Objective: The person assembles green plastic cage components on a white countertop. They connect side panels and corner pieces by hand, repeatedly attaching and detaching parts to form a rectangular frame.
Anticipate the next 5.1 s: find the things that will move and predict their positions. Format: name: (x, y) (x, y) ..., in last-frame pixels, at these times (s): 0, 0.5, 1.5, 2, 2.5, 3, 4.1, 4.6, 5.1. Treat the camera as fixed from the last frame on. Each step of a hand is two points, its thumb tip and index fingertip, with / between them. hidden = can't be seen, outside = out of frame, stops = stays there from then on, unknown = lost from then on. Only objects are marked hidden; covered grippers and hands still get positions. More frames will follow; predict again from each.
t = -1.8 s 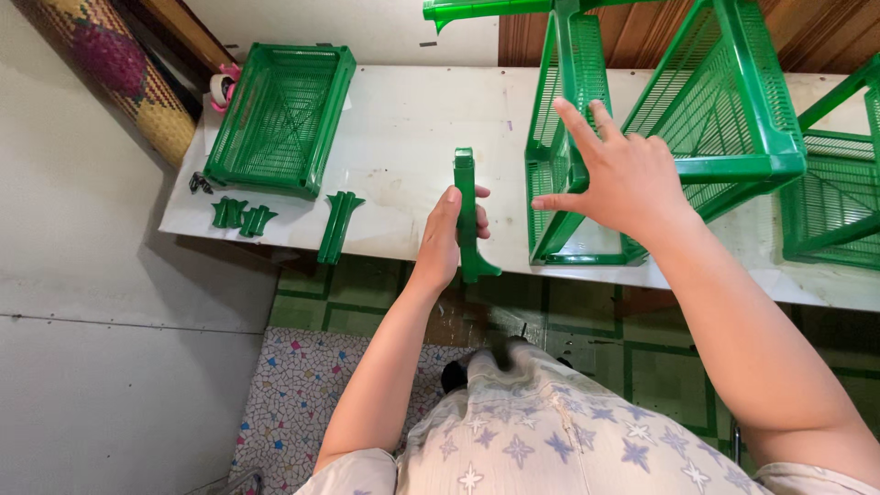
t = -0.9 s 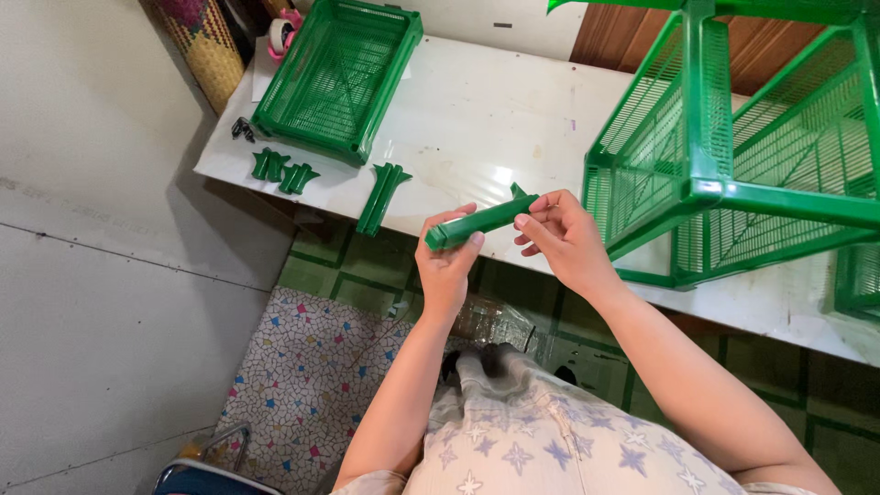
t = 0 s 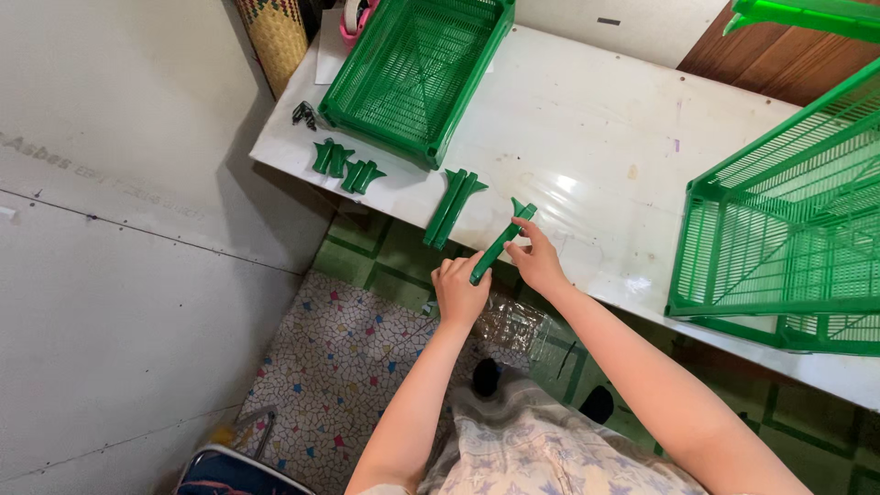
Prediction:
long green plastic corner post: (500, 243) (490, 220) (482, 222) stops
long green plastic corner post: (807, 14) (807, 14) (807, 14) (807, 14) (742, 62) (687, 67) (652, 182) (627, 233) (620, 246)
green plastic two-tier basket rack: (795, 220) (795, 220) (795, 220) outside outside (878, 270) (851, 216) (834, 221) (834, 223)
left hand: (488, 271)/(482, 255) (485, 250)/(473, 235) (568, 225)/(563, 206) (742, 220)/(752, 189) outside outside/(799, 114) (819, 256)/(757, 220) (744, 294)/(705, 263) (729, 306)/(694, 270)
right hand: (508, 246)/(515, 222) (514, 264)/(522, 238) (711, 263)/(735, 236) outside outside outside (872, 272)/outside (785, 311)/(814, 280) (718, 314)/(767, 250)

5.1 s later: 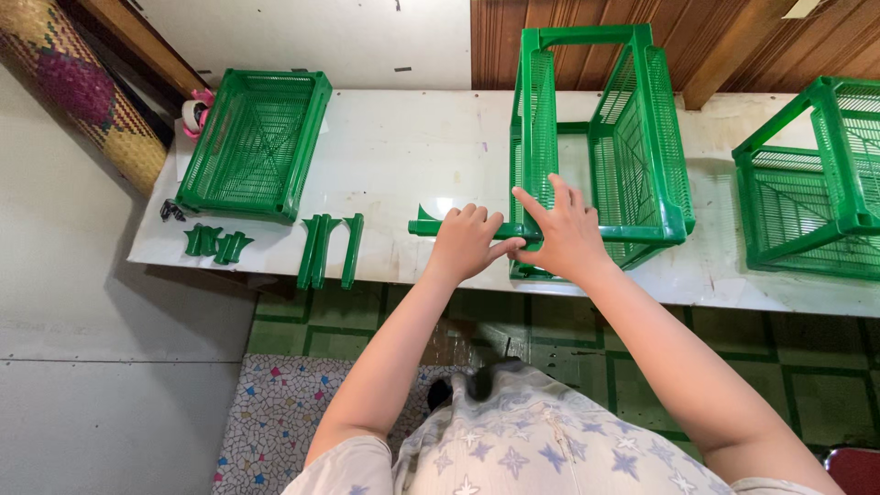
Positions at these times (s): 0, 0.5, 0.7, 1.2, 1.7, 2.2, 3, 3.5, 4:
long green plastic corner post: (465, 230) (462, 233) (470, 236) (474, 225) (478, 236) (476, 225) (479, 268) (452, 272) (411, 263)
green plastic two-tier basket rack: (594, 154) (596, 149) (599, 147) (592, 146) (593, 142) (591, 146) (593, 139) (584, 138) (584, 138)
left hand: (521, 245)/(489, 226) (511, 246)/(468, 239) (517, 246)/(474, 243) (523, 242)/(484, 231) (529, 241)/(488, 240) (525, 240)/(487, 232) (515, 260)/(483, 265) (481, 282)/(472, 257) (425, 291)/(430, 266)
right hand: (518, 255)/(518, 191) (514, 248)/(514, 191) (517, 246)/(517, 188) (528, 244)/(528, 204) (529, 240)/(533, 203) (529, 241)/(532, 206) (532, 234)/(532, 203) (504, 237)/(513, 193) (437, 297)/(438, 272)

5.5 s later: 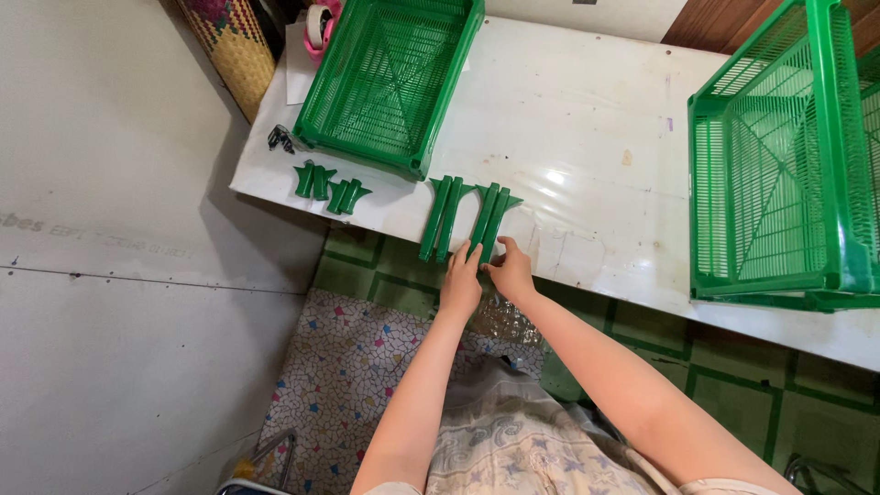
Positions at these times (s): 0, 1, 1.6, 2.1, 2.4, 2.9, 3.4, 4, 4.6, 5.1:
green plastic two-tier basket rack: (804, 172) (824, 168) (813, 164) (794, 179) (785, 179) (798, 188) (793, 182) (781, 186) (776, 177) (744, 175)
left hand: (471, 275)/(479, 246) (761, 341)/(780, 286) (836, 328)/(877, 284) (835, 357)/(853, 325) (829, 353)/(845, 327) (823, 354)/(832, 328) (816, 319)/(861, 278) (738, 155)/(796, 125) (745, 184)/(759, 160) (770, 245)/(758, 218)
right hand: (485, 266)/(499, 238) (876, 313)/outside (845, 326)/(878, 289) (840, 353)/(856, 324) (834, 353)/(850, 327) (838, 361)/outside (837, 362)/outside (783, 349)/(813, 296) outside outside

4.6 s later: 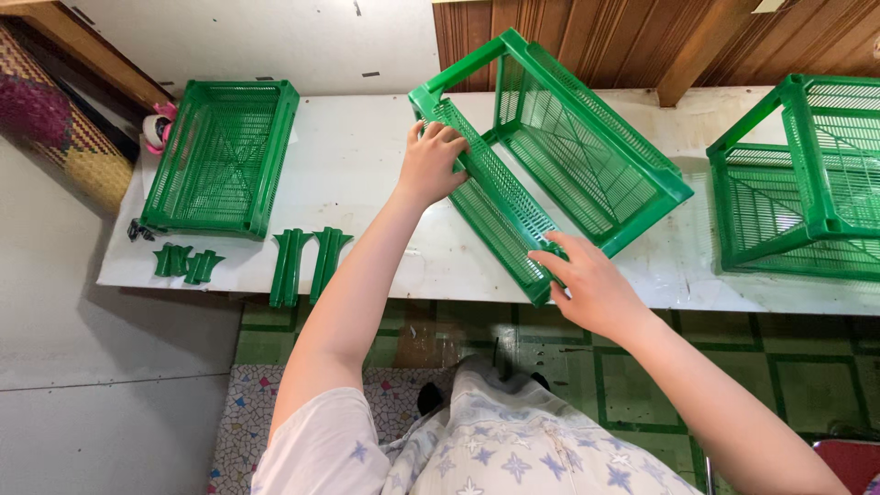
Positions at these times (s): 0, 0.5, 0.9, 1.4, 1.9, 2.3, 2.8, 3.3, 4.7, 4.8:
green plastic two-tier basket rack: (547, 162) (527, 170) (536, 186) (540, 180) (525, 182) (497, 176) (490, 168) (487, 161) (485, 170) (485, 170)
left hand: (465, 173)/(463, 154) (488, 214)/(472, 196) (533, 244)/(513, 231) (579, 258)/(557, 248) (510, 313)/(501, 258) (525, 308)/(500, 274) (519, 310)/(496, 284) (519, 314)/(494, 288) (503, 303)/(481, 243) (478, 288)/(448, 242)
right hand: (557, 284)/(534, 253) (633, 245)/(605, 230) (636, 217)/(639, 206) (586, 223)/(634, 202) (586, 190)/(615, 152) (559, 170)/(580, 126) (538, 311)/(532, 289) (518, 304)/(520, 295) (541, 306)/(588, 243) (548, 304)/(590, 241)

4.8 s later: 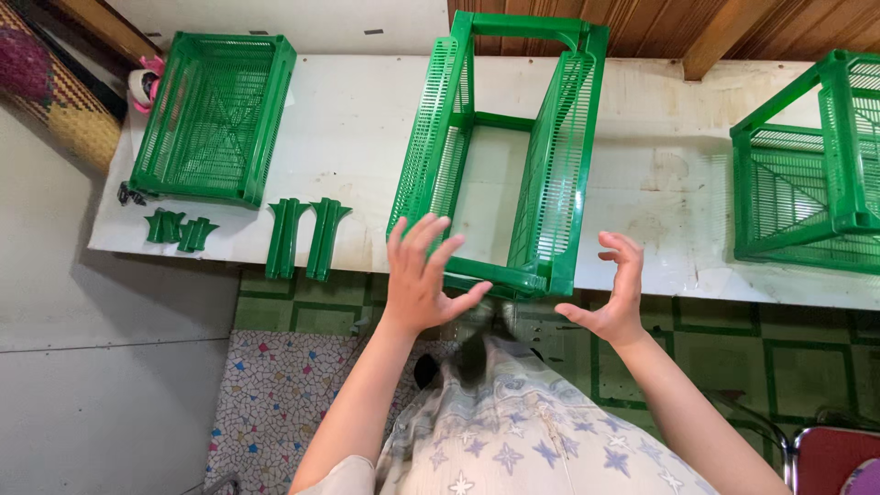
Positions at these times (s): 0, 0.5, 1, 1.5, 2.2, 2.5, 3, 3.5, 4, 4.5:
green plastic two-tier basket rack: (500, 158) (507, 163) (513, 168) (518, 186) (525, 197) (524, 195) (530, 205) (519, 201) (523, 206) (505, 206)
left hand: (483, 283)/(454, 235) (444, 271)/(396, 230) (450, 261)/(398, 217) (453, 243)/(408, 193) (455, 202)/(431, 153) (478, 213)/(441, 155) (604, 346)/(587, 293) (594, 340)/(565, 307) (548, 336)/(517, 301) (550, 347)/(547, 298)
right hand: (556, 302)/(606, 238) (543, 300)/(551, 294) (573, 275)/(575, 268) (627, 219)/(619, 197) (638, 169)/(620, 176) (641, 179)/(647, 160) (611, 338)/(604, 289) (580, 340)/(582, 296) (631, 327)/(656, 310) (580, 338)/(606, 297)

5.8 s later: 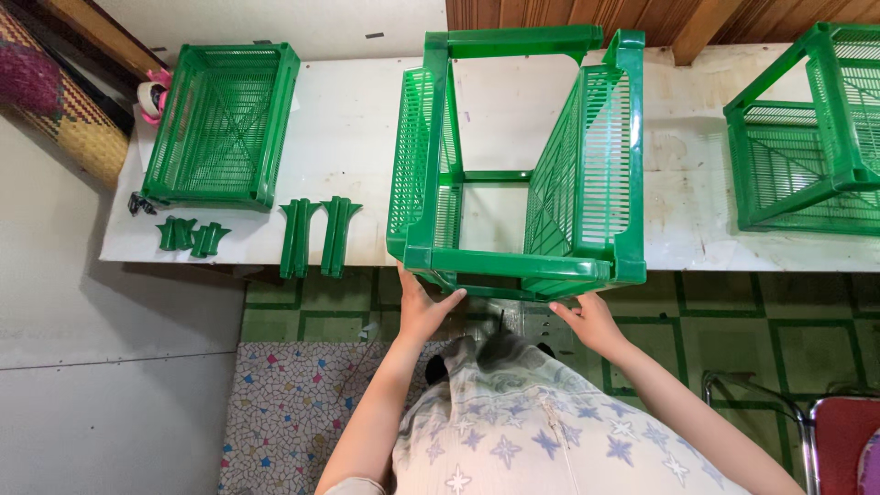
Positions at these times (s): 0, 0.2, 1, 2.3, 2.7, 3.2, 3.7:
green plastic two-tier basket rack: (516, 165) (514, 166) (516, 147) (493, 154) (490, 153) (488, 152) (498, 167)
left hand: (462, 291)/(402, 250) (460, 288)/(424, 260) (453, 244)/(401, 209) (468, 198)/(445, 163) (547, 277)/(529, 238) (548, 275)/(531, 243) (546, 306)/(535, 266)
right hand: (553, 307)/(558, 293) (551, 304)/(553, 299) (573, 267)/(576, 260) (573, 198)/(583, 177) (565, 276)/(549, 223) (543, 276)/(541, 222) (545, 306)/(545, 256)

